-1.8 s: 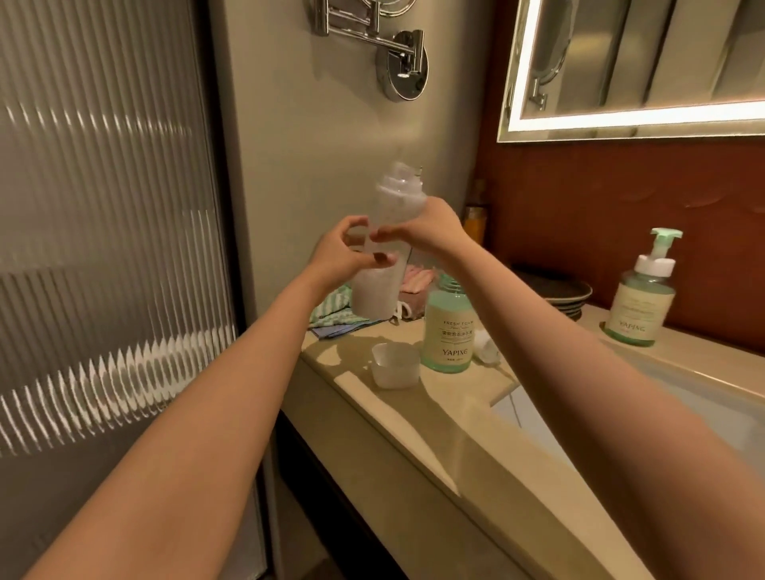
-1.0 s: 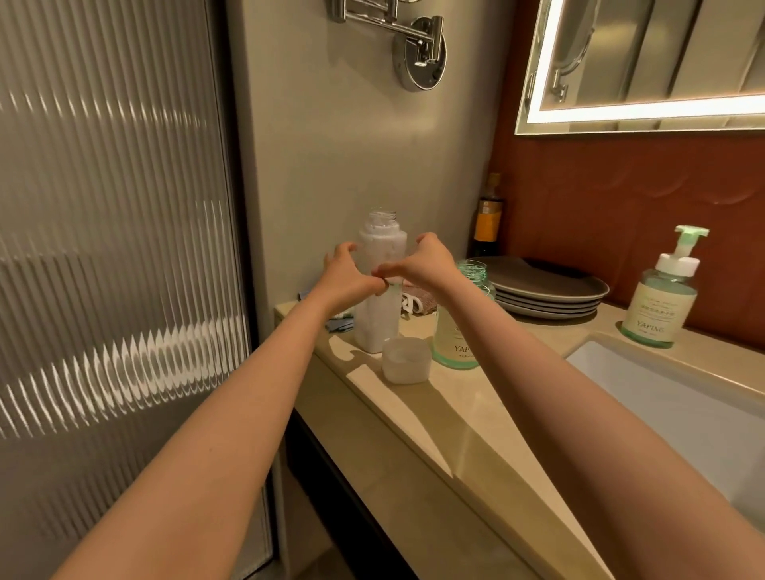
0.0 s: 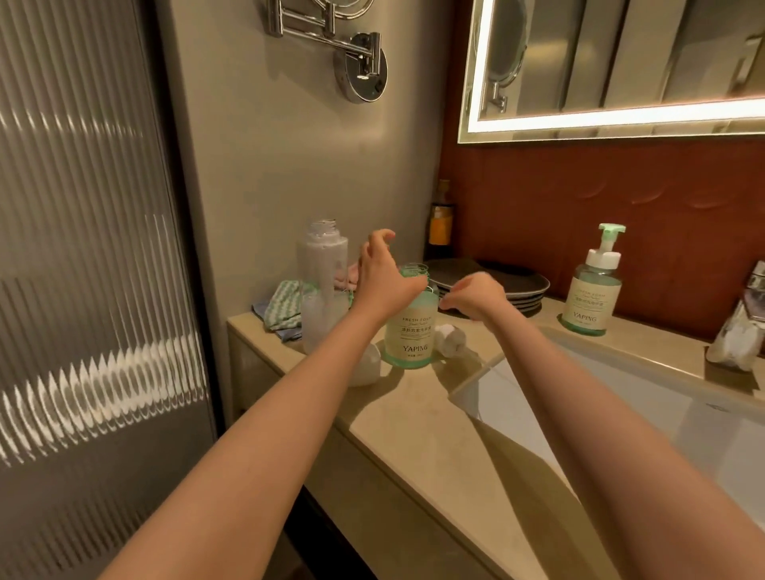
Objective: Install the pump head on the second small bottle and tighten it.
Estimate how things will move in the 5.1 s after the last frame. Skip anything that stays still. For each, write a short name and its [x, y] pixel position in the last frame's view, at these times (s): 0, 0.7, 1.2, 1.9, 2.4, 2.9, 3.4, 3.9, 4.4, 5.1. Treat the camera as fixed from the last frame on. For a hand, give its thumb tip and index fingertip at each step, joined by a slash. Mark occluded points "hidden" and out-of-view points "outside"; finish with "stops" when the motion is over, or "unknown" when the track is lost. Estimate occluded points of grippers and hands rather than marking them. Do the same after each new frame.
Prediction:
small green soap bottle: [411, 321] [420, 319] [428, 322] stops
green and white pump head: [449, 341] [487, 232] [471, 170] [431, 257] stops
left hand: [423, 278]/[394, 234] [450, 306]/[405, 267] [455, 313]/[419, 275] [453, 315]/[429, 280] stops
right hand: [438, 302]/[446, 302] [480, 224]/[497, 217] [462, 170]/[485, 162] [421, 273]/[428, 252] [425, 279]/[426, 259] [409, 273]/[434, 258] [409, 268]/[431, 255] [407, 272]/[432, 258] [416, 273]/[434, 268] [414, 272]/[416, 267]

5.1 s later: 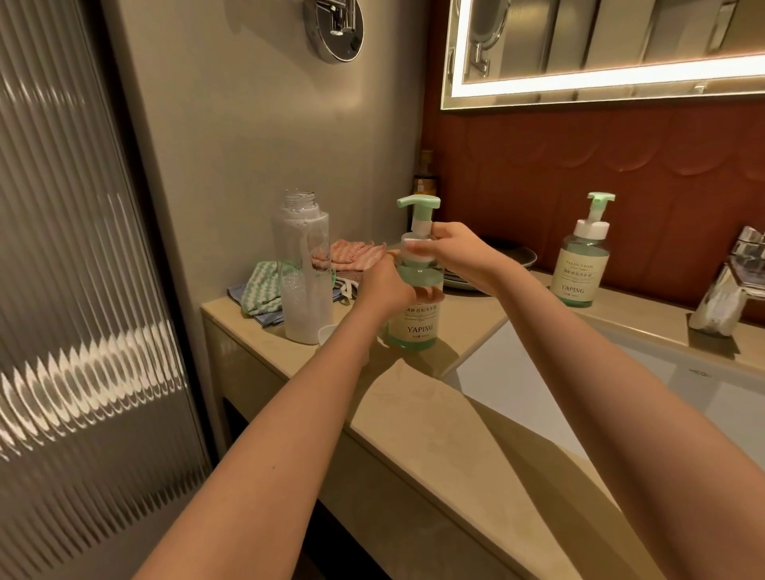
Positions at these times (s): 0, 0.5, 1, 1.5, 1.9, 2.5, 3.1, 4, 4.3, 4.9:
left hand: [444, 292]/[414, 255] [440, 290]/[411, 253] [442, 289]/[413, 254] [441, 290]/[411, 254] [440, 289]/[412, 250] [439, 293]/[412, 253] [439, 289]/[413, 252] [441, 288]/[409, 253] [440, 286]/[408, 252] [426, 283]/[403, 250]
right hand: [402, 247]/[403, 242] [404, 243]/[406, 230] [408, 243]/[412, 226] [417, 245]/[411, 224] [397, 240]/[414, 225] [391, 257]/[406, 238] [394, 257]/[417, 226] [405, 247]/[419, 234] [403, 249]/[412, 233] [399, 246]/[406, 239]

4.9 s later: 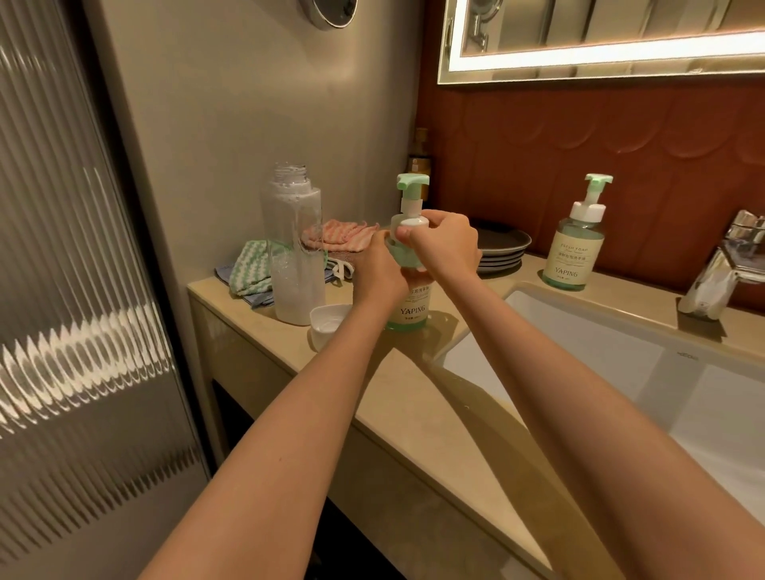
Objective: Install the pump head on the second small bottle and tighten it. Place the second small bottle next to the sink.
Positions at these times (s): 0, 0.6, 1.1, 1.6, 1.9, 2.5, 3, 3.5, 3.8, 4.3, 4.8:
large translucent bottle: [295, 246] [295, 246] [295, 246] [295, 246] [295, 246] [295, 246] [295, 246] [295, 246] [295, 246] [300, 251] [348, 254]
white bottle cap: [329, 325] [329, 325] [329, 325] [329, 325] [329, 325] [329, 325] [329, 325] [335, 329] [338, 300] [360, 153] [360, 137]
small green soap bottle: [409, 282] [434, 277] [572, 260] [669, 267] [671, 264] [674, 261] [648, 253] stops
green and white pump head: [411, 210] [440, 202] [565, 192] [646, 210] [660, 216] [671, 213] [658, 216] stops
left hand: [421, 263]/[398, 230] [464, 257]/[422, 227] [591, 243]/[537, 218] [654, 260]/[632, 251] [648, 270]/[628, 250] [610, 281]/[613, 272] [475, 237]/[497, 233] [342, 255]/[356, 248] [302, 271]/[308, 283] [329, 223]/[272, 204] [372, 237]/[345, 209]
right hand: [395, 225]/[401, 218] [457, 240]/[447, 217] [533, 283]/[543, 252] [615, 273]/[652, 254] [621, 273]/[657, 256] [641, 277]/[667, 262] [498, 265]/[488, 256] [331, 335]/[332, 293] [322, 319]/[336, 277] [347, 118]/[367, 134] [349, 118]/[365, 116]

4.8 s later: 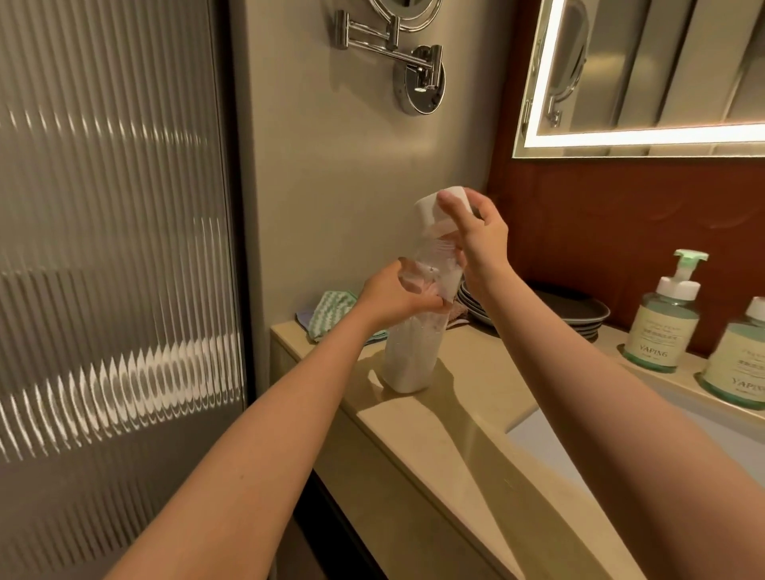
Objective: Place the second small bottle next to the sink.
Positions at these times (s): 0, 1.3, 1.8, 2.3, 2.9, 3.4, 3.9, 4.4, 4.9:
white bottle cap: [443, 210] [440, 239] [446, 239] [443, 241] [440, 242] stops
left hand: [449, 301]/[423, 272] [461, 292]/[426, 268] [463, 294]/[426, 269] [459, 294]/[426, 275] stops
right hand: [438, 196]/[450, 193] [436, 252]/[411, 230] [429, 248]/[421, 228] [406, 241]/[436, 225] [400, 242]/[422, 208] [407, 244]/[412, 220] [413, 247]/[399, 224] [406, 238]/[430, 226] [408, 245]/[420, 246]

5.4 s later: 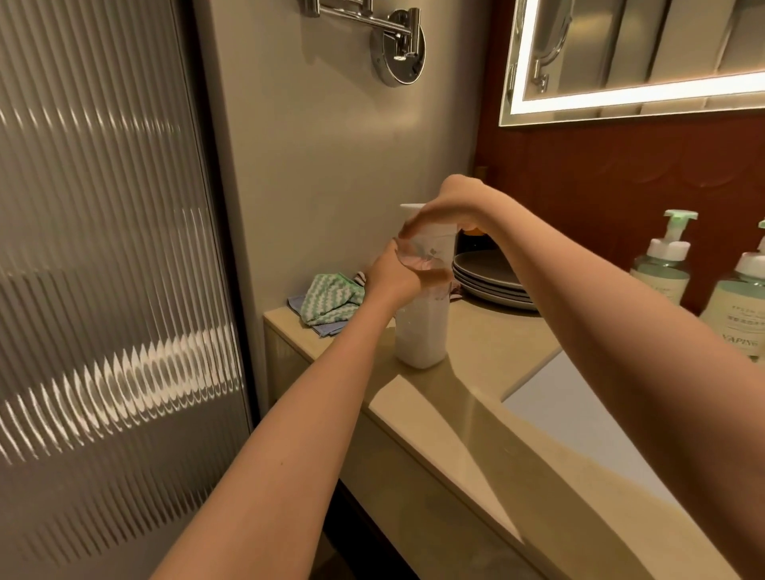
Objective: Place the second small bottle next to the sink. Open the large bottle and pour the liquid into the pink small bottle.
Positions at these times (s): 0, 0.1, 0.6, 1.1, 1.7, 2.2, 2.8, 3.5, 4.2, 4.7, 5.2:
large translucent bottle: [424, 294] [425, 293] [429, 292] [436, 290] [458, 276] [456, 267] [459, 262] hidden hidden hidden hidden
white bottle cap: [428, 220] [430, 220] [433, 219] [440, 217] [464, 213] [462, 208] [465, 208] hidden hidden hidden hidden
left hand: [451, 265]/[410, 242] [451, 264]/[411, 242] [457, 267]/[407, 237] [461, 264]/[417, 242] [466, 295]/[441, 264] [462, 288]/[439, 263] [551, 285]/[551, 281] outside unknown
right hand: [395, 229]/[429, 217] [395, 232]/[430, 215] [403, 226]/[438, 225] [411, 223]/[449, 221] [441, 248]/[461, 243] [437, 263]/[458, 263] [548, 290]/[551, 290] outside unknown

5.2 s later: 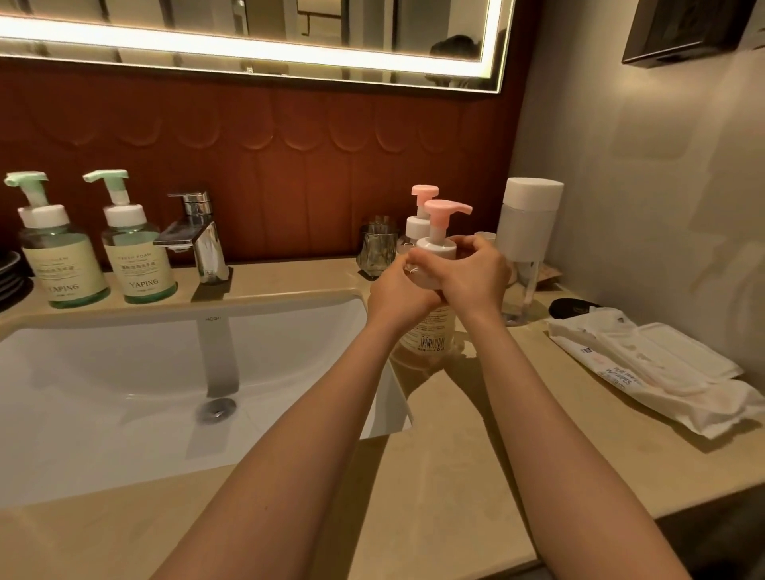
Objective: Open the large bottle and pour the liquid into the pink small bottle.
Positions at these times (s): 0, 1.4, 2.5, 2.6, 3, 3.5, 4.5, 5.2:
small pink soap bottle: [429, 311] [428, 309] [435, 306] [434, 305] [437, 308] [438, 307] [448, 300] [473, 303]
pink and white pump head: [438, 234] [436, 233] [442, 230] [441, 230] [447, 231] [449, 232] [405, 97] [428, 269]
left hand: [451, 288]/[419, 254] [450, 286]/[422, 255] [460, 287]/[424, 250] [461, 286]/[424, 249] [459, 285]/[424, 250] [449, 235]/[428, 222] [426, 120]/[379, 89] [438, 288]/[411, 262]
right hand: [415, 242]/[449, 234] [407, 254]/[448, 232] [421, 247]/[462, 215] [424, 248]/[460, 218] [424, 251]/[459, 223] [452, 229]/[453, 220] [425, 288]/[455, 230] [450, 288]/[469, 239]

